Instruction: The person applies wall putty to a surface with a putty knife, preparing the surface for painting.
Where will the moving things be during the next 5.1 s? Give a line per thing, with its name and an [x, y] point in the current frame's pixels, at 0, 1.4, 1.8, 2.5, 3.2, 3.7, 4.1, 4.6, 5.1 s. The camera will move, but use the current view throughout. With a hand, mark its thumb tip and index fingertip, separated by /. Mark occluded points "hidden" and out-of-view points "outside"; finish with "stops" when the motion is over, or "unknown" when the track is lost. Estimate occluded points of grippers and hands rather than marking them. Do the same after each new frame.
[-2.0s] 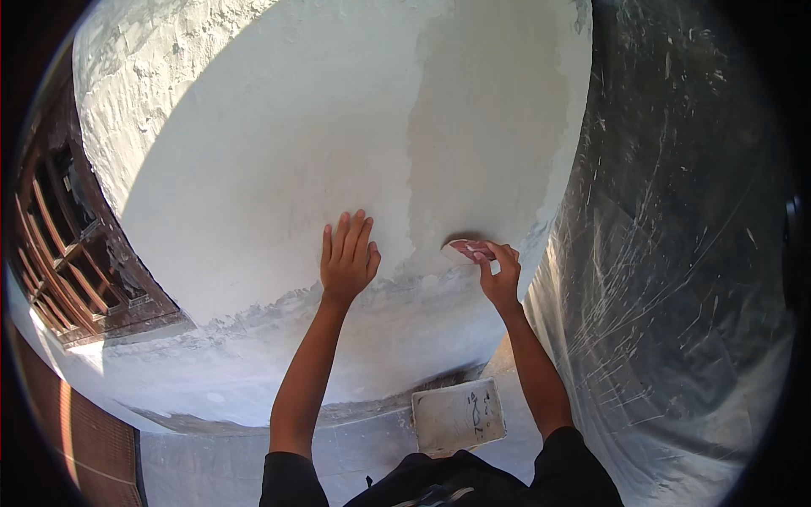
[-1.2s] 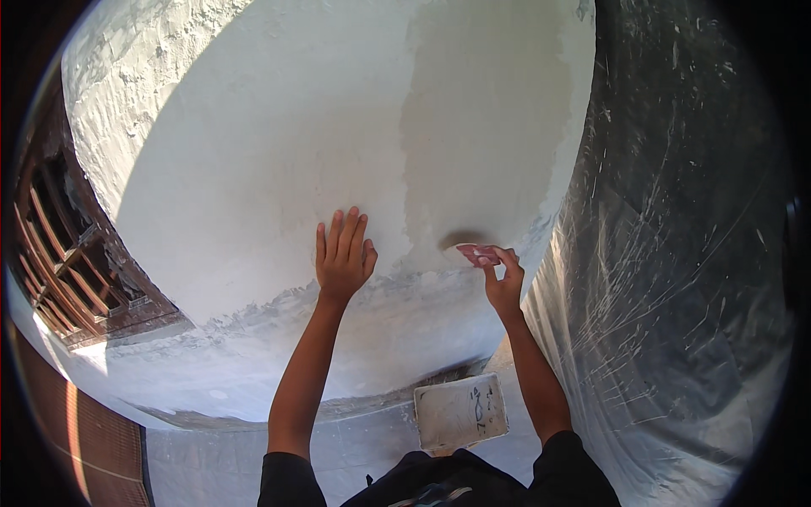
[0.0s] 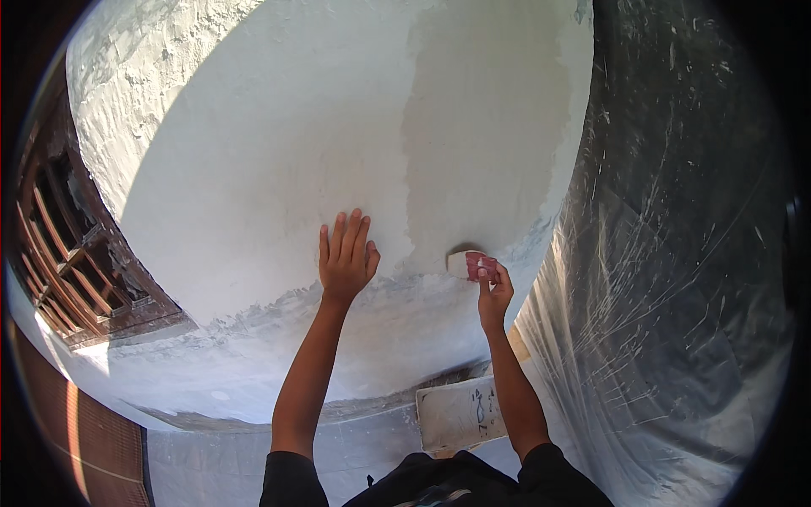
red plastic putty knife: [470, 265] [469, 258] [508, 251] [479, 258] [489, 253] [506, 257] [504, 261] [469, 271] [458, 267]
right hand: [480, 270]/[485, 262] [477, 264]/[483, 255] [513, 260]/[515, 253] [488, 263]/[492, 254] [498, 258]/[503, 250] [514, 264]/[515, 256] [508, 267]/[511, 260] [477, 275]/[482, 264] [468, 270]/[472, 259]

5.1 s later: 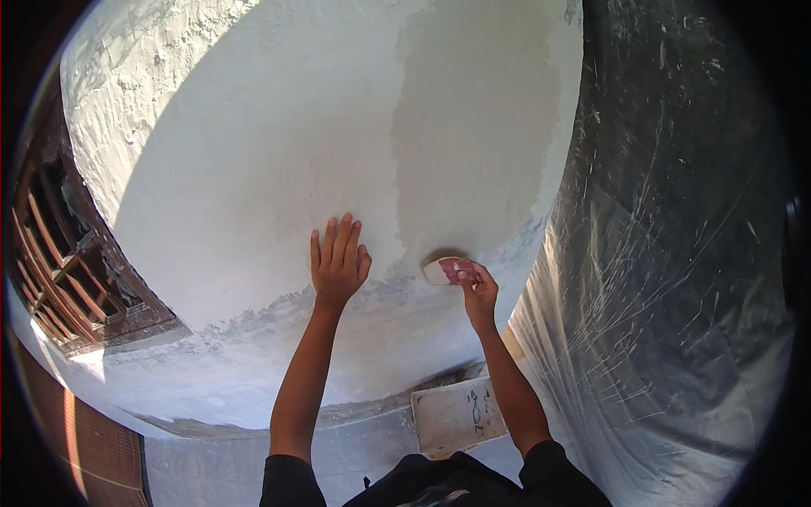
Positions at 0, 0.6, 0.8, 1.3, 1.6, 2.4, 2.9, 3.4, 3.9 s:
red plastic putty knife: [450, 270] [498, 258] [466, 268] [502, 248] [470, 259] [438, 280] [432, 281] [443, 270] [465, 263]
right hand: [460, 273]/[464, 261] [507, 263]/[509, 255] [477, 269]/[481, 260] [506, 254]/[507, 247] [481, 262]/[483, 254] [450, 281]/[455, 270] [440, 286]/[443, 275] [456, 273]/[460, 263] [475, 269]/[480, 261]

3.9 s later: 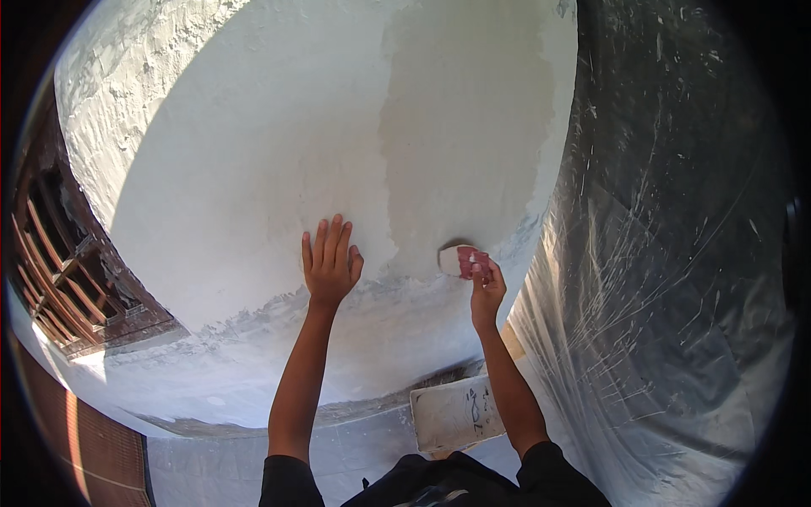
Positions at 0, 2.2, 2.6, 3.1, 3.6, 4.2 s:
red plastic putty knife: [464, 261] [441, 279] [504, 256] [500, 260] [491, 265] [452, 269]
right hand: [474, 267]/[478, 259] [459, 279]/[463, 268] [513, 265]/[515, 257] [510, 265]/[509, 259] [498, 270]/[501, 261] [469, 272]/[471, 263]

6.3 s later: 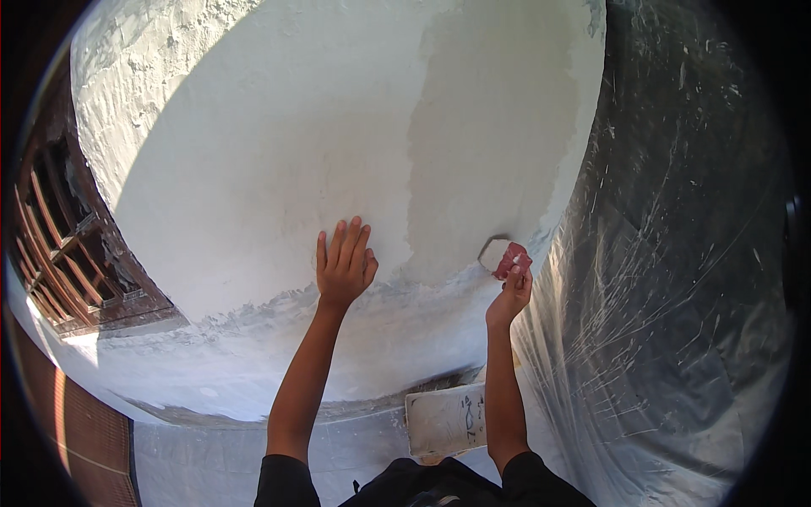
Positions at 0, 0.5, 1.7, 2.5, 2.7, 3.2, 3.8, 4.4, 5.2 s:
red plastic putty knife: [504, 259] [519, 257] [444, 277] [495, 272] [447, 277] [454, 276] [493, 274] [491, 267] [445, 269]
right hand: [512, 267]/[514, 259] [524, 265]/[524, 260] [464, 279]/[469, 269] [505, 278]/[504, 273] [462, 282]/[465, 272] [473, 279]/[474, 271] [500, 283]/[501, 276] [501, 275]/[500, 269] [460, 272]/[462, 264]

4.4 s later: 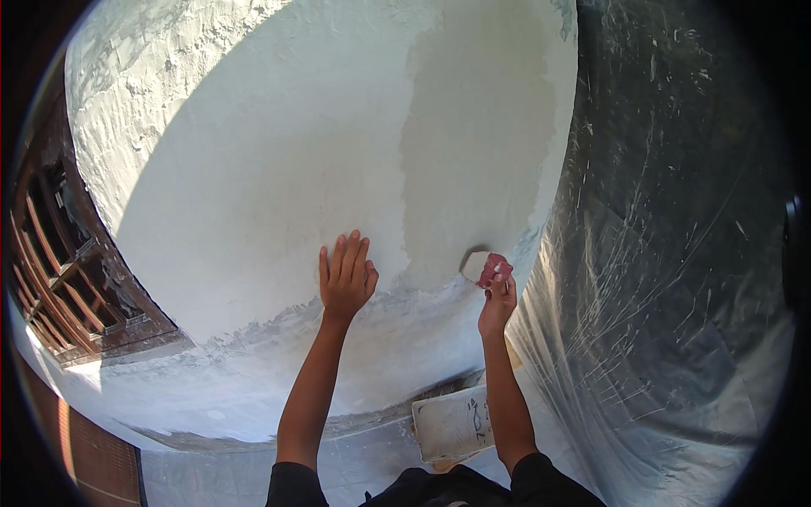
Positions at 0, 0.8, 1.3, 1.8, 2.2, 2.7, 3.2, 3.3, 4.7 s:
red plastic putty knife: [485, 269] [442, 275] [433, 277] [427, 283] [465, 274] [477, 272] [495, 266] [474, 272] [505, 308]
right hand: [496, 276]/[495, 270] [456, 277]/[457, 269] [445, 279]/[448, 269] [443, 284]/[446, 274] [476, 280]/[476, 273] [484, 278]/[483, 270] [502, 273]/[501, 266] [486, 277]/[485, 270] [518, 312]/[519, 307]

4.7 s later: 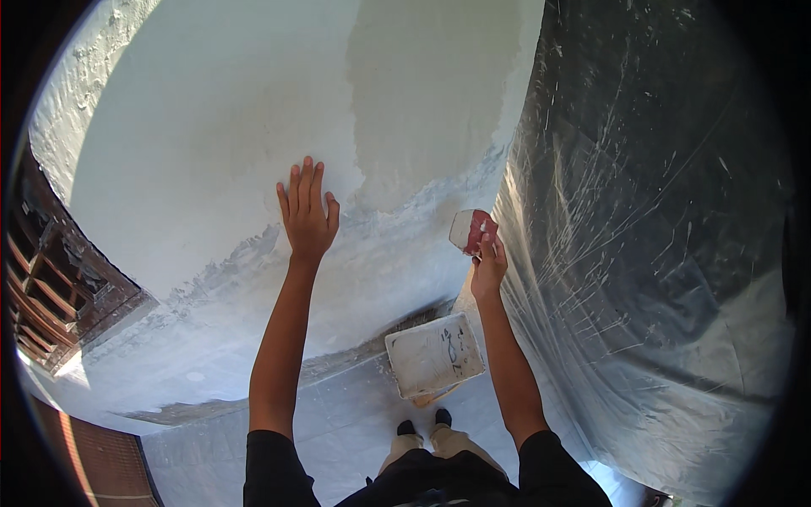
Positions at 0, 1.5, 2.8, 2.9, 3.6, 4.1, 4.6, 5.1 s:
red plastic putty knife: [473, 231] [428, 380] [413, 392] [413, 391] [416, 387] [421, 384] [434, 376] [446, 354]
left hand: [327, 196]/[321, 165] [392, 408]/[387, 401] [393, 415]/[393, 410] [393, 416]/[393, 411] [391, 419]/[391, 415] [392, 421]/[392, 417] [389, 414]/[389, 410] [380, 366]/[382, 359]
right hand: [487, 235]/[488, 231] [434, 377]/[431, 373] [419, 386]/[413, 386] [419, 386]/[412, 384] [419, 381]/[414, 378] [421, 377]/[418, 375] [434, 367]/[434, 366] [452, 351]/[450, 346]

